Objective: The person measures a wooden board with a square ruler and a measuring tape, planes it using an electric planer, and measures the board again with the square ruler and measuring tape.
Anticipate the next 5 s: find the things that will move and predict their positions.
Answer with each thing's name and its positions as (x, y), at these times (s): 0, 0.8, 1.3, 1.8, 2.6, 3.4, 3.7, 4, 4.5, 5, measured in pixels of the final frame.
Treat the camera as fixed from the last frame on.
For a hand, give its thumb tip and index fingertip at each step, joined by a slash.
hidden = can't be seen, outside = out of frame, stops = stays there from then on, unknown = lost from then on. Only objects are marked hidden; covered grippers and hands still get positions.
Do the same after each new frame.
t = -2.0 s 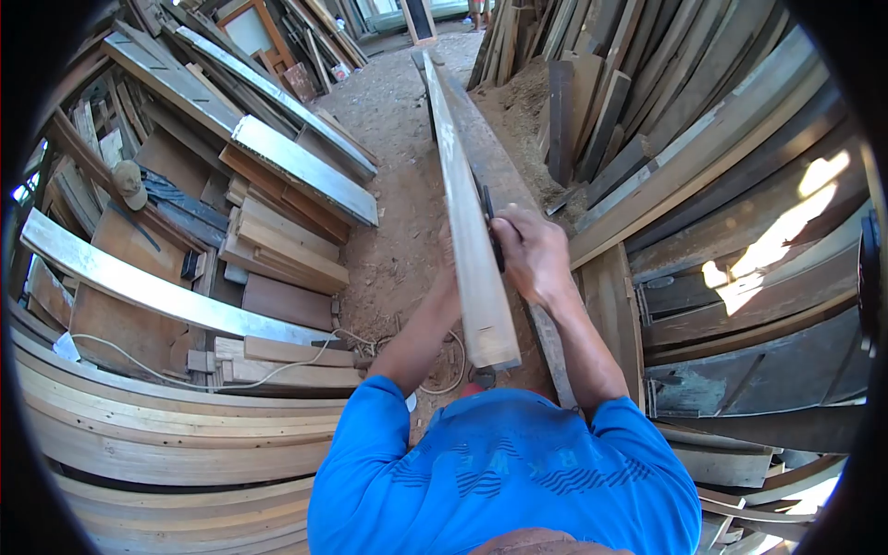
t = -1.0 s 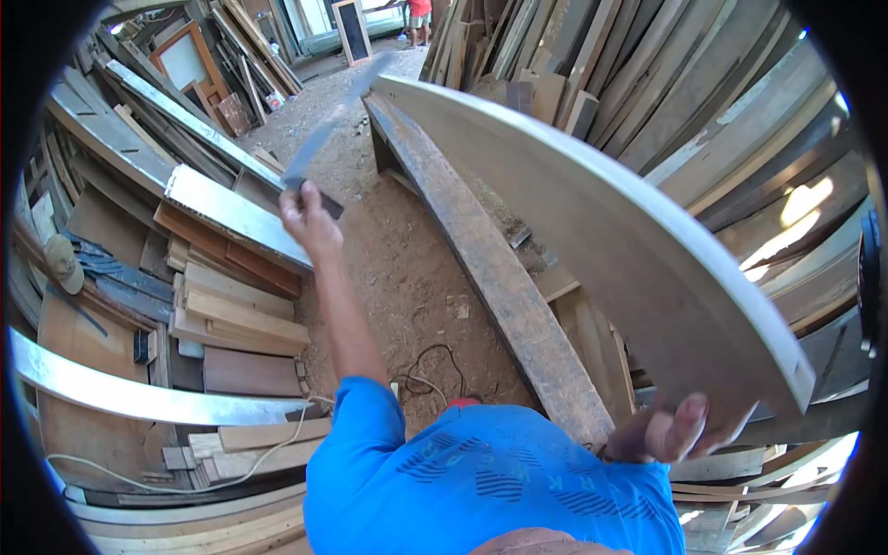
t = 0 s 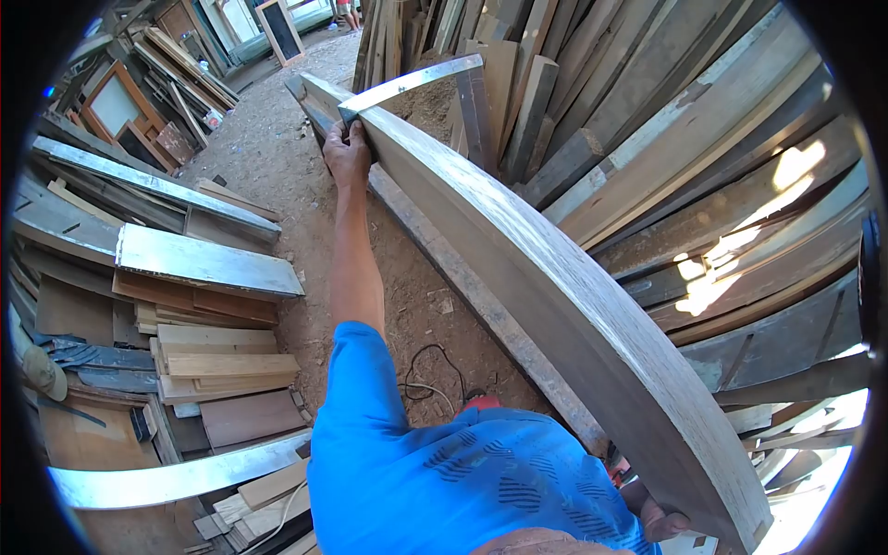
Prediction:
long wooden board: (534, 284) (471, 219) (463, 202) (457, 195) (596, 280) (518, 307) (515, 300) (521, 305) (640, 261) (608, 290)
metal square ruler: (388, 90) (399, 108) (390, 101) (387, 96) (499, 133) (601, 258) (596, 258) (580, 238) (224, 203) (326, 279)
left hand: (356, 123)/(357, 123) (373, 134)/(371, 133) (368, 125)/(366, 125) (364, 119)/(361, 118) (451, 212)/(442, 210) (538, 337)/(531, 327) (539, 338)/(531, 324) (516, 316)/(508, 304) (249, 280)/(249, 278) (354, 278)/(364, 297)
right hand: (706, 435)/(746, 420) (710, 435)/(748, 432) (713, 433)/(751, 432) (712, 434)/(751, 432) (723, 445)/(774, 417) (660, 509)/(724, 469) (658, 509)/(722, 468) (660, 510)/(721, 468) (731, 513)/(799, 427) (724, 491)/(770, 407)

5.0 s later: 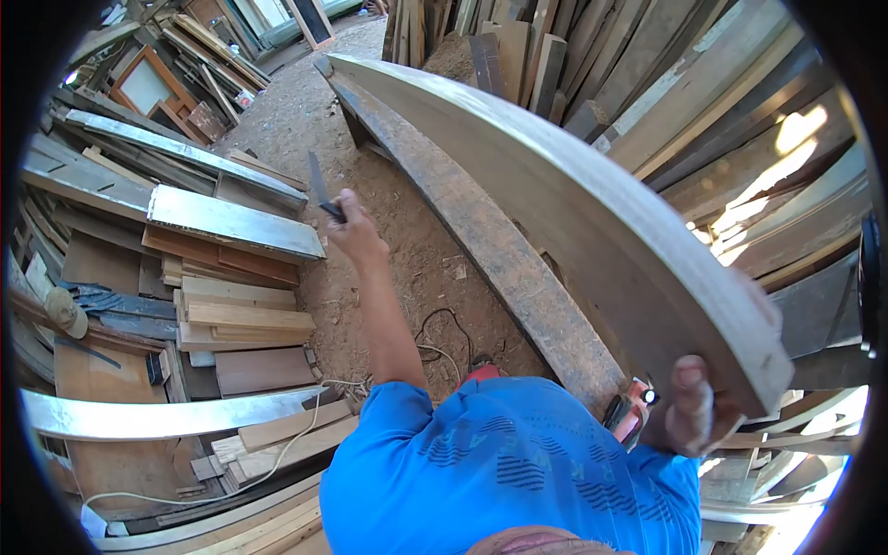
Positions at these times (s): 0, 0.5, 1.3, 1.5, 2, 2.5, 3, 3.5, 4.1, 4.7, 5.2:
long wooden board: (576, 211) (492, 230) (470, 231) (468, 232) (490, 260) stops
metal square ruler: (320, 189) (508, 281) (472, 302) (464, 300) (510, 300) (556, 376) (537, 409) (558, 418) (521, 376) (414, 384) (375, 350)
red electric planer: (629, 412) (629, 412) (629, 412) (629, 412) (628, 411) (641, 413) (606, 385) (566, 342) (503, 260) (465, 211) (434, 173)
left hand: (344, 189)/(351, 206) (507, 259)/(518, 269) (493, 297)/(485, 307) (478, 294)/(472, 307) (535, 298)/(516, 305) (579, 383)/(558, 382) (569, 441)/(559, 418) (587, 450)/(590, 432) (559, 388)/(553, 376) (442, 390)/(439, 389) (392, 358)/(388, 358)
right hand: (681, 372)/(735, 278) (602, 396)/(626, 355) (571, 374)/(580, 359) (570, 369)/(578, 358) (649, 405)/(668, 406) (648, 404)/(643, 412) (624, 395)/(619, 405) (578, 344)/(575, 355) (503, 243)/(506, 262) (461, 187)/(465, 204) (427, 149)/(433, 166)

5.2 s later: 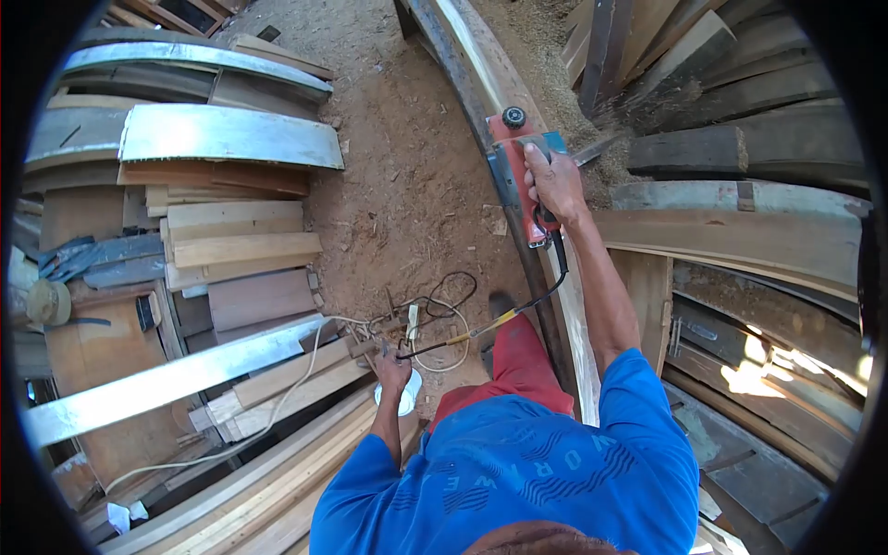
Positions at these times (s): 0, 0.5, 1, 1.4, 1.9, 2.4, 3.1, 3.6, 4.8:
metal square ruler: (387, 344) (367, 284) (358, 215) (343, 179) (324, 133) (322, 89) (324, 42) (323, 22) outside
red electric planer: (523, 175) (490, 72) (452, 12) outside outside outside outside outside (470, 5)
left hand: (405, 360)/(400, 356) (384, 290)/(383, 292) (374, 222)/(374, 227) (357, 186)/(356, 189) (338, 136)/(338, 142) (333, 90)/(333, 94) (334, 43)/(332, 47) (334, 20)/(333, 25) outside
right hand: (528, 145)/(528, 170) (493, 57)/(495, 82) (457, 6)/(462, 25) outside outside outside outside outside (495, 15)/(490, 24)

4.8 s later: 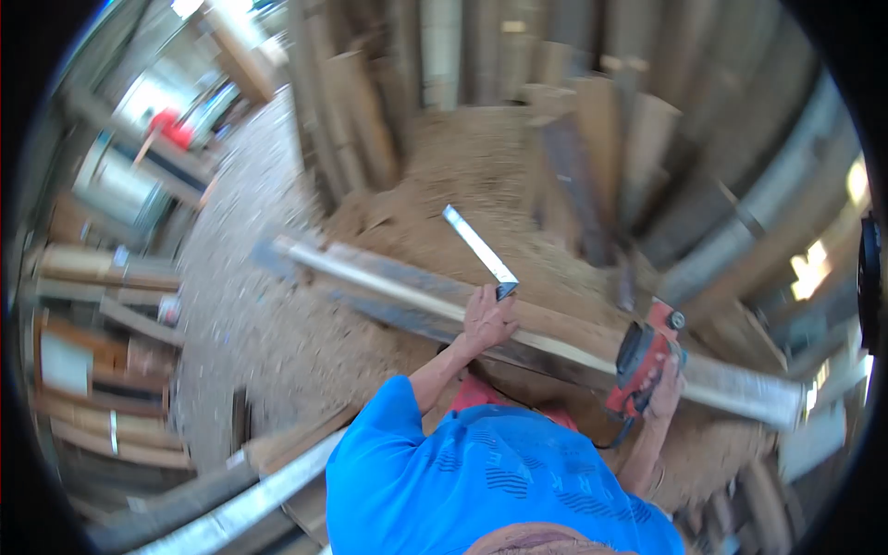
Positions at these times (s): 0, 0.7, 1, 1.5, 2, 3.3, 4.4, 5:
long wooden board: (513, 337) (513, 337) (513, 337) (513, 337) (513, 337) (513, 337) (513, 337) (735, 401)
metal square ruler: (483, 253) (684, 308) (712, 345) (750, 372) (774, 376) (789, 387) (792, 372) (781, 423)
red electric planer: (645, 361) (643, 509) (627, 526) (689, 522) (734, 501) (732, 465) (722, 467) (722, 467)
left hand: (516, 321)/(511, 295) (668, 369)/(669, 352) (700, 385)/(708, 367) (739, 400)/(755, 374) (765, 406)/(779, 374) (788, 400)/(790, 384) (787, 397)/(790, 380) (787, 409)/(781, 420)
right hand: (673, 355)/(659, 357) (688, 515)/(672, 512) (673, 535)/(661, 532) (731, 520)/(721, 522) (771, 492)/(762, 496) (749, 465)/(746, 468) (804, 409)/(809, 398) (776, 419)/(778, 402)

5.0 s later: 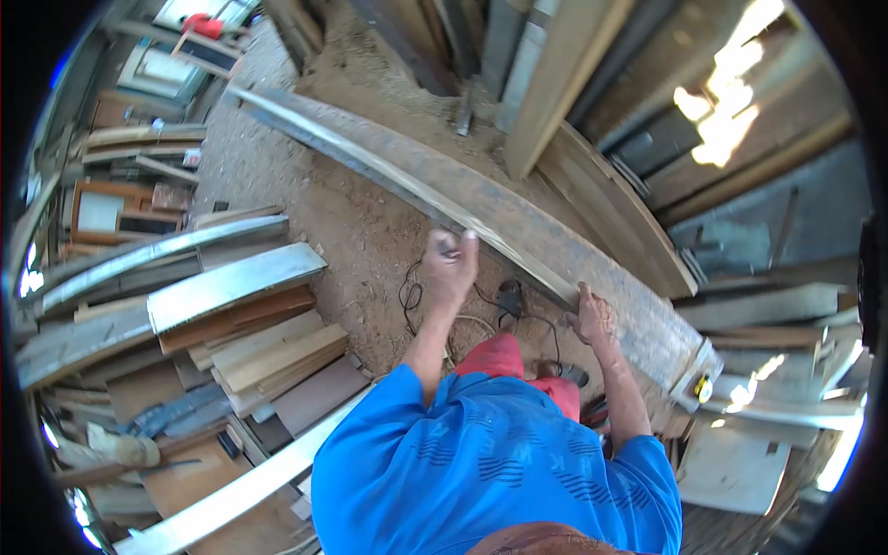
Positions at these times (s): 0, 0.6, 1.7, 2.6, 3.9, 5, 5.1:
long wooden board: (423, 198) (400, 234) (570, 223) (430, 253) (400, 255) (520, 237) (533, 293)
metal square ruler: (448, 247) (460, 284) (327, 308) (229, 115) (245, 97) (213, 231) (230, 260)
left hand: (471, 233)/(458, 247) (471, 272)/(468, 284) (347, 332)/(334, 329) (221, 180)/(221, 175) (231, 152)/(232, 149) (243, 269)/(244, 269) (254, 296)/(254, 296)
right hand: (573, 315)/(587, 289) (564, 380)/(585, 349) (503, 369)/(504, 328) (587, 380)/(597, 351) (602, 413)/(614, 389) (599, 387)/(622, 323) (558, 420)/(579, 346)

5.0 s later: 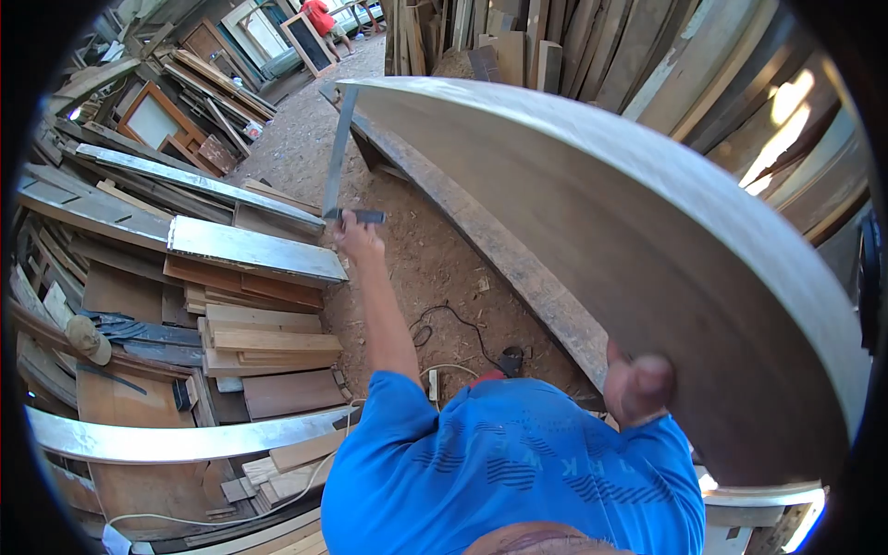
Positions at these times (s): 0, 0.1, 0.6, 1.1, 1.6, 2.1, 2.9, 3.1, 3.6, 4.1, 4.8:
long wooden board: (624, 222) (631, 227) (445, 255) (463, 242) (504, 249) (487, 261) (511, 270) (516, 282) (510, 304) stops
metal square ruler: (337, 166) (336, 198) (618, 433) (611, 457) (520, 399) (468, 363) (478, 320) (488, 283) (660, 352) (681, 410) (672, 415)
left hand: (345, 211)/(343, 213) (339, 239)/(337, 240) (359, 267)/(371, 261) (353, 295)/(390, 260) (509, 309)/(521, 283) (548, 337)/(542, 322) (489, 324)/(467, 312) (500, 295)/(483, 282) (625, 385)/(644, 369) (603, 359)/(611, 345) (603, 415)/(620, 402)
right hand: (648, 335)/(661, 299) (637, 327)/(650, 280) (536, 433)/(521, 379) (536, 461)/(507, 390) (619, 380)/(609, 349) (592, 416)/(610, 383) (610, 383)/(609, 375) (620, 378)/(623, 370) (657, 367)/(642, 355) (661, 420)/(666, 426) (686, 451)/(692, 456)

